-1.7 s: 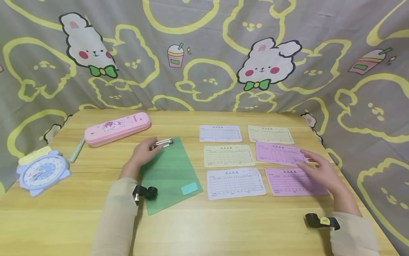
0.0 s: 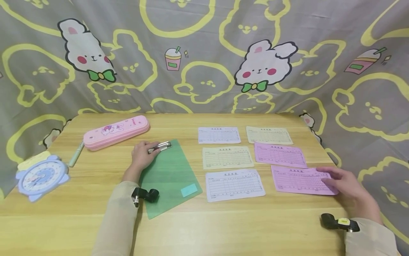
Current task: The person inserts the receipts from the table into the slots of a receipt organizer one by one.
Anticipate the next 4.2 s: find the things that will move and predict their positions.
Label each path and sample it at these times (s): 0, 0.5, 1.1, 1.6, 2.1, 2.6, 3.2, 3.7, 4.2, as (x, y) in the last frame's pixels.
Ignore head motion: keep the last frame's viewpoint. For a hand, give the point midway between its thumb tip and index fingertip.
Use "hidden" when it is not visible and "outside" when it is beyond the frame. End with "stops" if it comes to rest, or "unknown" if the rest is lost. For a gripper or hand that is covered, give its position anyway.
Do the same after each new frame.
pink receipt: (304, 180) (310, 170) (259, 153) (223, 151) (193, 161) (175, 163) (167, 161) stops
right hand: (320, 175) (332, 165) (282, 146) (245, 143) (213, 149) (194, 152) (183, 152) (181, 151) (180, 150)

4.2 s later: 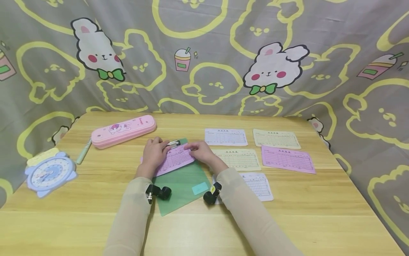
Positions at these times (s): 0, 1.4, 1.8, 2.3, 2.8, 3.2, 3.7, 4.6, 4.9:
white receipt: (258, 186) (258, 186) (258, 186) (258, 186) (258, 186) (258, 186) (258, 186) (258, 186) (242, 187)
right hand: (186, 151) (187, 148) (187, 147) (186, 145) (186, 146) (192, 146) (225, 154) (259, 180) (258, 183)

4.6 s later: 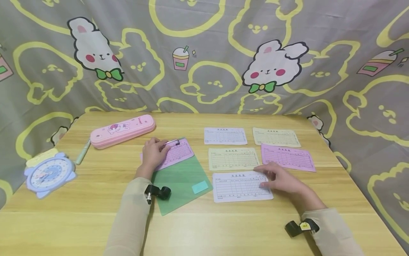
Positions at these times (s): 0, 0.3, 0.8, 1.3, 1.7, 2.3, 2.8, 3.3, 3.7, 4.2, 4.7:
white receipt: (242, 186) (242, 186) (243, 185) (244, 185) (244, 183) (248, 177) (220, 163) (194, 162) (180, 164) (175, 166) (174, 165)
right hand: (259, 179) (258, 182) (259, 182) (261, 177) (263, 177) (265, 153) (240, 141) (212, 144) (198, 149) (192, 152) (191, 156)

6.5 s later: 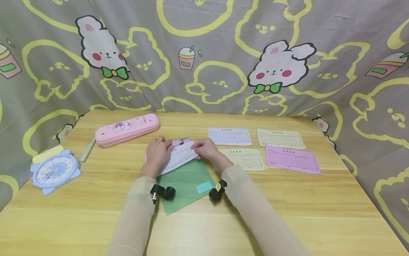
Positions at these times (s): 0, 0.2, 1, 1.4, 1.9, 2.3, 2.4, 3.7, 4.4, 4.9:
right hand: (193, 151) (193, 151) (190, 148) (190, 148) (191, 148) (192, 151) (193, 151) (291, 140) (313, 153) (310, 158)

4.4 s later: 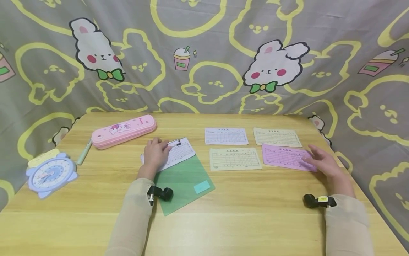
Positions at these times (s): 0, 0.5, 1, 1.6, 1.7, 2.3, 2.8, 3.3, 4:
pink receipt: (288, 157) (289, 157) (291, 157) (296, 156) (296, 156) (301, 145) (272, 134) (223, 143) (194, 158)
right hand: (309, 151) (307, 155) (308, 155) (316, 153) (318, 154) (325, 147) (296, 134) (245, 139) (213, 149)

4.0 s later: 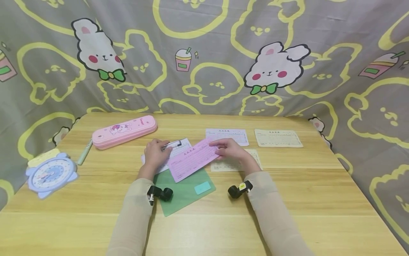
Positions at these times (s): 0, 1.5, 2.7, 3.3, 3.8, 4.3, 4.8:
pink receipt: (195, 159) (173, 159) (172, 156) stops
right hand: (213, 150) (190, 153) (188, 150) (199, 147) (233, 141) (255, 147) (254, 155)

